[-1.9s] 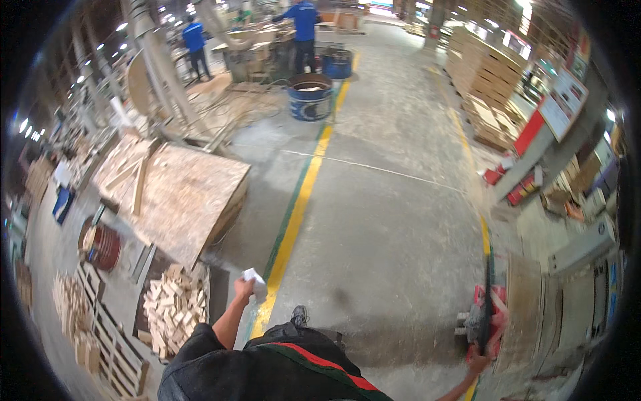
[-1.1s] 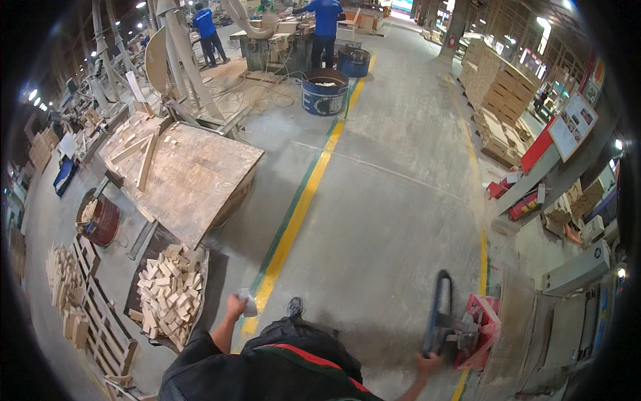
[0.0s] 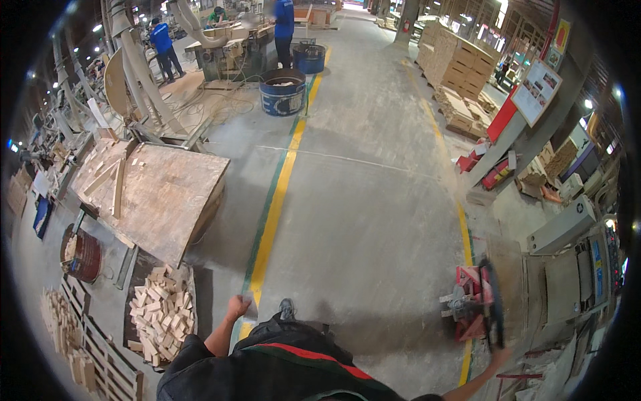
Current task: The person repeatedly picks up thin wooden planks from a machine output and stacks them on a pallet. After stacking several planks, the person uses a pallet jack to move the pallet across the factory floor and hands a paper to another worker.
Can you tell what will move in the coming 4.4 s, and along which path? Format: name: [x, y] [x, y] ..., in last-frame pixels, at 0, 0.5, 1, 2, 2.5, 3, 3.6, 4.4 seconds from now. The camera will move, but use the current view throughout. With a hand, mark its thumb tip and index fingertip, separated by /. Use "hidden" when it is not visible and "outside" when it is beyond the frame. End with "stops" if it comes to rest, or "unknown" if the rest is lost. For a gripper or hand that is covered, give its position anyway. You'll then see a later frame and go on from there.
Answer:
red pallet jack with black handle: [473, 303] [474, 303] [485, 311] [494, 310] [484, 312] [471, 303] [470, 300] [470, 282]
small white paper slip: [249, 308] [234, 317] [262, 289] hidden hidden [252, 313] [238, 318] [235, 321]
left hand: [250, 302]/[245, 300] [229, 309]/[223, 310] [260, 288]/[254, 289] [312, 275]/[304, 276] [294, 281]/[287, 282] [255, 311]/[249, 309] [242, 315]/[234, 314] [245, 313]/[240, 310]
right hand: [495, 345]/[500, 346] [384, 309]/[391, 311] [507, 353]/[515, 350] [491, 364]/[495, 365] [393, 294]/[401, 294] [489, 362]/[494, 362] [384, 303]/[401, 300] [492, 301]/[495, 306]

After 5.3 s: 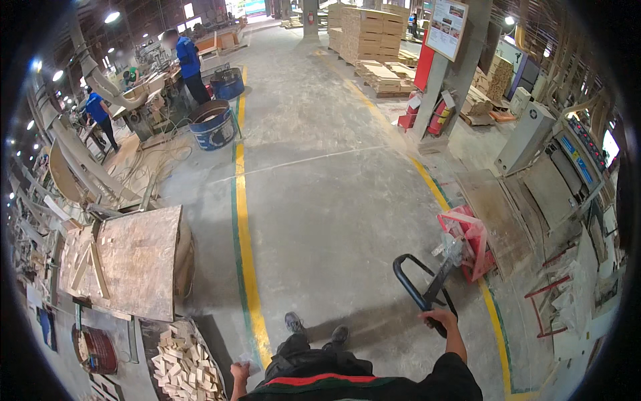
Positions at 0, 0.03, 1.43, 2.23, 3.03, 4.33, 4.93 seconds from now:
red pallet jack with black handle: [459, 251] [461, 254] [438, 339] outside outside hidden hidden
wooden pallet topped with a brown sheet: [497, 221] [499, 224] [502, 319] outside outside hidden hidden
small white paper slip: [250, 369] [250, 371] [301, 376] hidden hidden hidden hidden
left hand: [249, 361]/[242, 362] [250, 364]/[244, 365] [300, 373]/[307, 367] outside unknown
right hand: [420, 316]/[426, 319] [421, 318]/[427, 320] [348, 381]/[354, 376] outside unknown

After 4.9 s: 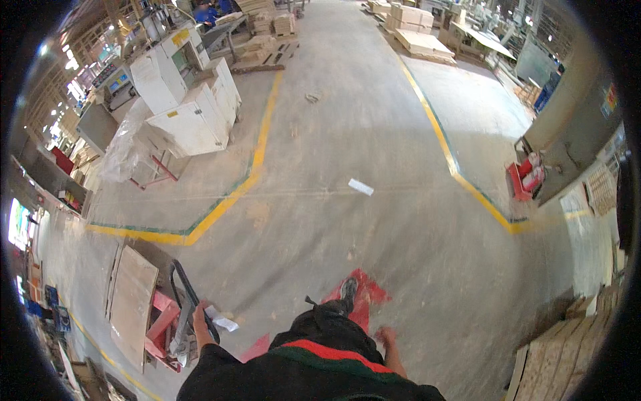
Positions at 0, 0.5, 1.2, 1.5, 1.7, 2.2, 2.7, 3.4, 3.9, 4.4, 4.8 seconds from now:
red pallet jack with black handle: [170, 327] [206, 286] [248, 225] [253, 181] [258, 169] [304, 120] [321, 88] [328, 54] [341, 44] [343, 36] [347, 29]
wooden pallet topped with a brown sheet: [130, 301] [160, 261] [200, 194] [206, 154] [211, 141] [265, 99] [288, 71] [307, 42] [325, 32] [332, 26] [339, 19]
small white paper slip: [222, 320] [267, 293] [325, 262] [337, 215] [340, 196] [360, 138] [362, 100] [358, 64] [362, 54] [357, 44] [362, 36]
left hand: [199, 300]/[206, 301] [251, 279]/[252, 284] [310, 246]/[307, 255] [321, 203]/[318, 212] [325, 187]/[323, 194] [340, 130]/[342, 136] [351, 97]/[353, 100] [352, 63]/[354, 64] [356, 52]/[357, 54] [354, 42]/[353, 45] [357, 34]/[357, 35]
right hand: [384, 327]/[381, 326] [424, 274]/[422, 278] [454, 167]/[455, 171] [438, 138]/[438, 142] [426, 123]/[427, 127] [427, 109]/[428, 112] [416, 77]/[418, 80] [387, 63]/[388, 65] [392, 51]/[393, 53] [385, 43]/[386, 46] [377, 37]/[377, 38]

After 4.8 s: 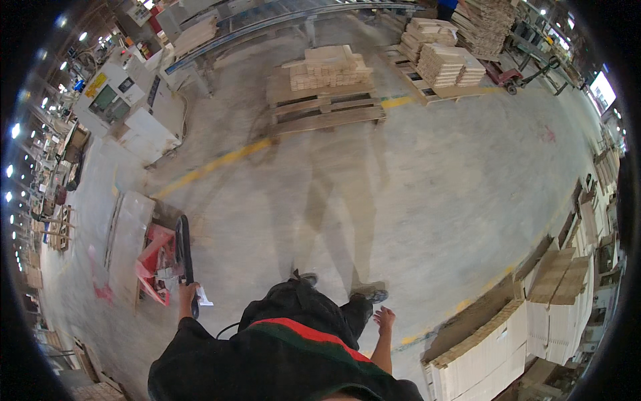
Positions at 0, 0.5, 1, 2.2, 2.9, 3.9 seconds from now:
red pallet jack with black handle: [162, 263] [222, 271] [313, 251] [449, 218] [429, 215] [490, 168]
wooden pallet topped with a brown sheet: [128, 243] [178, 249] [269, 228] [431, 203] [391, 188] [482, 139]
small white paper slip: [203, 297] [271, 305] [359, 287] hidden [502, 264] [515, 221]
left hand: [195, 285]/[192, 286] [264, 292]/[261, 295] [348, 270]/[351, 271] [487, 232]/[476, 237] [502, 253]/[496, 260] [515, 215]/[512, 224]
right hand: [381, 308]/[380, 309] [455, 314]/[452, 317] [478, 285]/[476, 287] [525, 188]/[523, 187] [481, 229]/[467, 217] [513, 185]/[506, 182]

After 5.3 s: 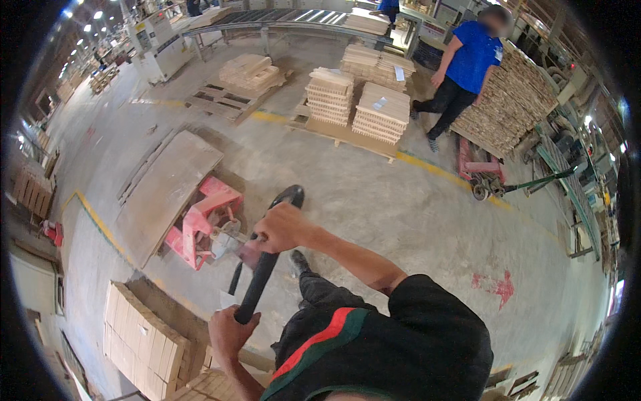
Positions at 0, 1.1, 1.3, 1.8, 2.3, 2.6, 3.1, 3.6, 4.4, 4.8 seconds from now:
red pallet jack with black handle: [212, 229] [254, 261] [229, 264] [144, 242] [132, 214] [137, 192] [167, 130] [187, 107] [165, 88] [175, 90]
wooden pallet topped with a brown sheet: [165, 192] [194, 219] [170, 225] [111, 209] [106, 192] [112, 170] [145, 116] [153, 107] [136, 93] [154, 83]
small white paper slip: [226, 301] [201, 350] [149, 327] [94, 224] [100, 193] [108, 166] [133, 118] [151, 99] [138, 91] hidden
left hand: [257, 318]/[244, 316] [210, 340]/[202, 345] [158, 321]/[148, 324] [104, 226]/[98, 224] [110, 195]/[103, 194] [117, 166]/[111, 164] [140, 117]/[137, 118] [162, 101]/[156, 95] [149, 86]/[143, 90] [136, 99]/[131, 107]
right hand: [253, 245]/[274, 236] [295, 215]/[294, 192] [256, 201]/[256, 188] [220, 218]/[230, 207] [210, 200]/[220, 202] [217, 156]/[225, 158] [230, 107]/[237, 108] [249, 51]/[249, 51] [192, 51]/[192, 49] [171, 62]/[175, 59]

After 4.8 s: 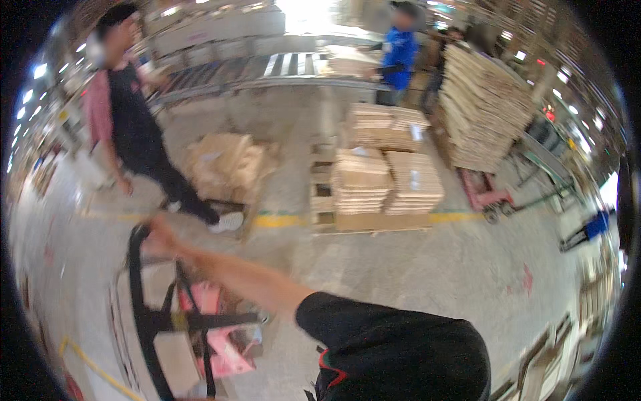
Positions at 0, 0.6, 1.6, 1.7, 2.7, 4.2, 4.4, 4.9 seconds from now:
red pallet jack with black handle: [212, 326] [165, 328] [125, 325] [124, 325] [148, 341] [104, 356] [125, 356] [186, 352]
wooden pallet topped with a brown sheet: [152, 326] [117, 316] [88, 319] [89, 316] [106, 337] [72, 342] [90, 350] [137, 361]
small white paper slip: hidden hidden hidden hidden [97, 383] [62, 352] hidden hidden
left hand: [172, 399]/outside [118, 392]/outside [88, 374]/[89, 385] [91, 376]/[91, 388] [89, 385]/[89, 395] [67, 350]/[63, 354] [75, 362]/[64, 356] outside
right hand: [140, 239]/[142, 225] [97, 262]/[97, 246] [82, 265]/[82, 257] [81, 265]/[82, 256] [96, 295]/[95, 285] [103, 320]/[104, 312] [104, 326]/[108, 322] outside

